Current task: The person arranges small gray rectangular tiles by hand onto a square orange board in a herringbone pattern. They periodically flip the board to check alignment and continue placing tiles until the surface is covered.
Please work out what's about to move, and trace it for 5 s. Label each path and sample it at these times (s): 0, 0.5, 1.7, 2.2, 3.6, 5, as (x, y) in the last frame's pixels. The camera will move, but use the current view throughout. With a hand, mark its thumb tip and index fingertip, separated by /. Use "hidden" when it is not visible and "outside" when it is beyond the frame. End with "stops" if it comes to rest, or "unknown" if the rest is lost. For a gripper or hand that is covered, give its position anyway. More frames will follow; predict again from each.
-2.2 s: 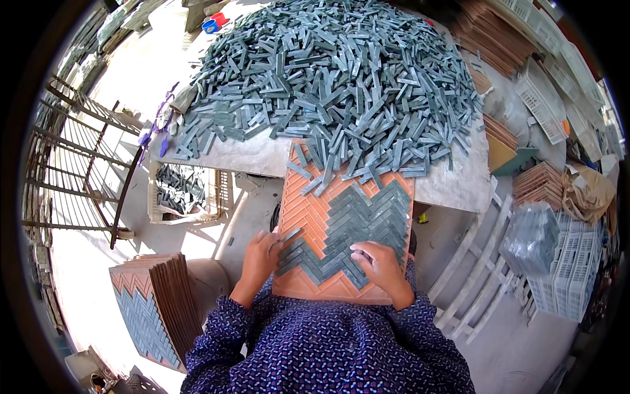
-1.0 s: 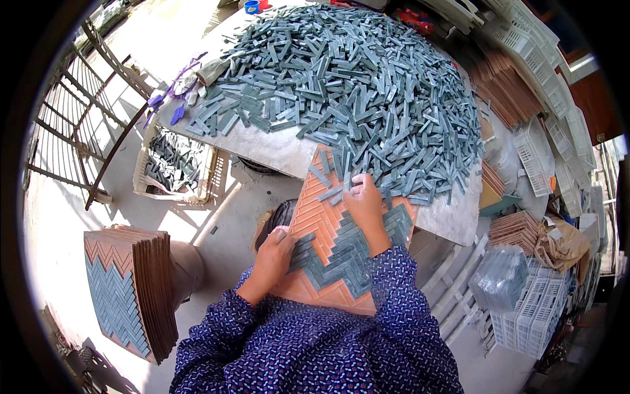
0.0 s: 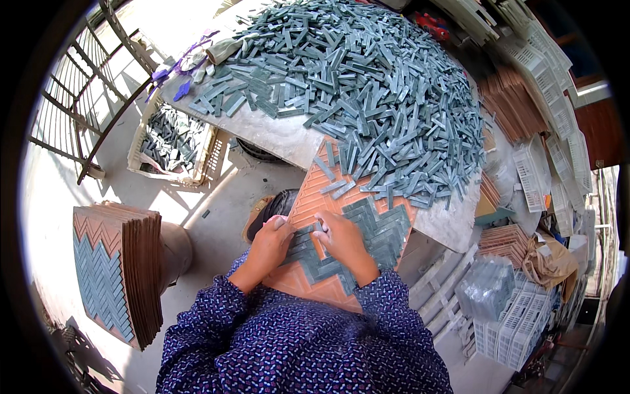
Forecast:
gray rectangular tile: (320, 228) (319, 246) hidden hidden hidden hidden
left hand: (291, 236)/(294, 229) (291, 233)/(293, 229) (293, 228)/(295, 224) (319, 193)/(319, 183) (324, 196)/(321, 189) (314, 181)/(318, 173)
right hand: (316, 233)/(321, 220) (313, 236)/(320, 224) (315, 250)/(319, 247) (336, 261)/(340, 255) (354, 274)/(359, 268) (324, 243)/(325, 238)

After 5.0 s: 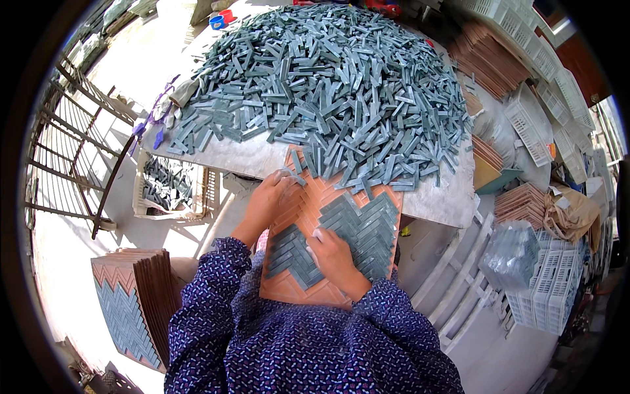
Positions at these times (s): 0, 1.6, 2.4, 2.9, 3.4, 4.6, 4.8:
left hand: (291, 191)/(293, 182) (296, 190)/(282, 188) (288, 218)/(297, 214) (294, 226)/(302, 223) (302, 251)/(306, 238) (310, 271)/(310, 250) (315, 267)/(314, 242)
right hand: (313, 249)/(313, 244) (345, 264)/(347, 258) (348, 265)/(351, 258) (349, 265)/(350, 257) (364, 228)/(367, 221) (318, 216)/(315, 206) (319, 216)/(315, 205)

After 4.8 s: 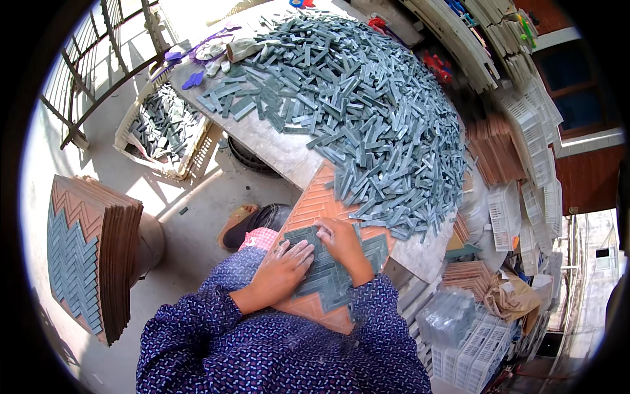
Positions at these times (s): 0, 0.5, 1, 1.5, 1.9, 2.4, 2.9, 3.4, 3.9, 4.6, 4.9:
gray rectangular tile: hidden hidden hidden hidden hidden (337, 179) (318, 225) (305, 223) hidden hidden hidden
gray rectangular tile: hidden (354, 217) (322, 220) (320, 226) (321, 228) hidden hidden hidden hidden hidden hidden
gray rectangular tile: hidden hidden hidden hidden hidden hidden hidden hidden (356, 202) (305, 217) (306, 217)
left hand: (303, 279)/(310, 257) (310, 273)/(319, 245) (312, 272)/(320, 245) (310, 272)/(318, 245) (318, 275)/(323, 246) (321, 268)/(324, 242) (302, 260)/(306, 245) (293, 229)/(296, 221) (301, 227)/(304, 222) (286, 226)/(288, 221) (291, 223)/(294, 216)
right hand: (320, 233)/(320, 222) (359, 208)/(374, 205) (321, 233)/(326, 220) (322, 232)/(318, 217) (334, 223)/(335, 209) (333, 181)/(339, 172) (318, 213)/(319, 215) (313, 221)/(317, 219) (346, 202)/(358, 203) (315, 218)/(313, 207) (319, 216)/(319, 211)

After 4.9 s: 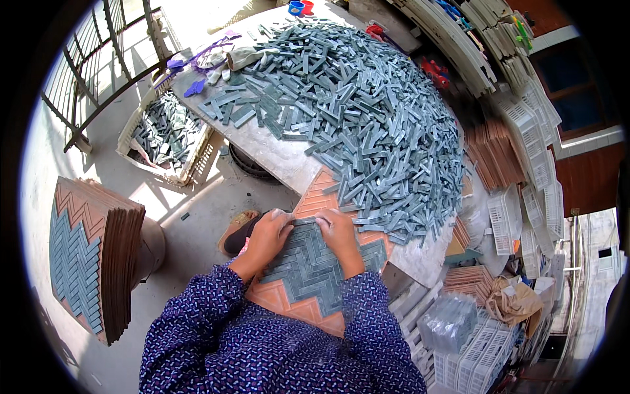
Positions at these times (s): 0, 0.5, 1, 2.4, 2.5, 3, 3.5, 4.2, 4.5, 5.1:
gray rectangular tile: hidden (346, 198) (325, 210) (311, 212) (311, 212) hidden hidden hidden hidden hidden
gray rectangular tile: hidden hidden hidden hidden hidden hidden (361, 193) (324, 215) stops
left hand: (290, 227)/(293, 221) (297, 224)/(297, 222) (282, 228)/(285, 224) (298, 218)/(298, 215) (299, 218)/(299, 215) (310, 230)/(315, 215) (318, 258)/(327, 231) (310, 242)/(318, 220) (305, 238)/(313, 213) (302, 214)/(302, 212)
right hand: (318, 221)/(318, 216) (340, 202)/(348, 198) (327, 217)/(329, 211) (328, 224)/(329, 217) (328, 229)/(329, 222) (327, 223)/(331, 218) (354, 197)/(366, 191) (328, 220)/(331, 220) (327, 212)/(328, 207) (348, 215)/(349, 205)

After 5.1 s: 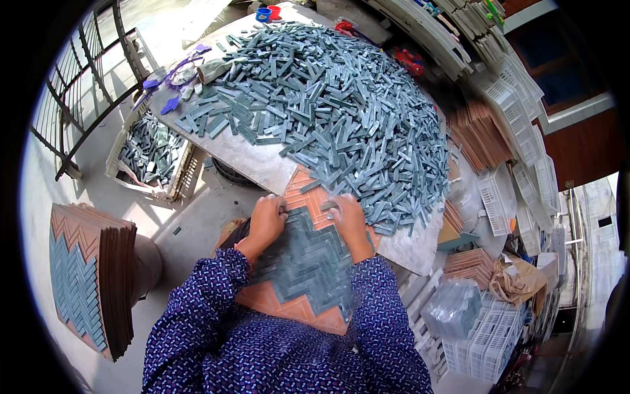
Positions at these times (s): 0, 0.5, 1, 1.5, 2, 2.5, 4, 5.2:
gray rectangular tile: (310, 186) (310, 186) (310, 186) (310, 188) (317, 205) (315, 204) hidden hidden
left hand: (285, 214)/(285, 213) (274, 229)/(273, 226) (275, 219)/(275, 215) (280, 206)/(279, 203) (285, 210)/(284, 206) (295, 215)/(297, 198) (308, 244)/(312, 214) (313, 239)/(313, 216)
right hand: (331, 211)/(331, 200) (315, 195)/(316, 193) (305, 197)/(309, 196) (317, 193)/(316, 188) (314, 198)/(315, 191) (315, 205)/(315, 198) (313, 201)/(314, 199) (293, 192)/(291, 190)

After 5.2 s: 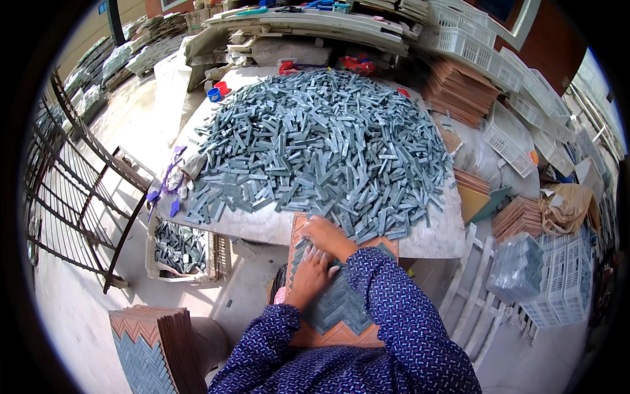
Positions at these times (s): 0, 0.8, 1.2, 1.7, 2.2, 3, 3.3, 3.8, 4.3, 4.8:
gray rectangular tile: hidden (344, 227) (315, 229) (307, 232) (307, 232) hidden hidden hidden hidden hidden
gray rectangular tile: hidden hidden hidden hidden hidden (323, 214) (323, 214) (323, 217) (338, 240) (339, 250)
left hand: (337, 269)/(329, 250) (314, 255)/(302, 233) (314, 259)/(298, 234) unknown
right hand: (305, 236)/(303, 234) (341, 244)/(340, 238) (319, 219)/(321, 217) (313, 221)/(314, 220) (313, 228)/(313, 224) (331, 218)/(337, 208) (343, 217)/(346, 209) (331, 220)/(332, 213) (342, 245)/(342, 239) (349, 247)/(346, 244)

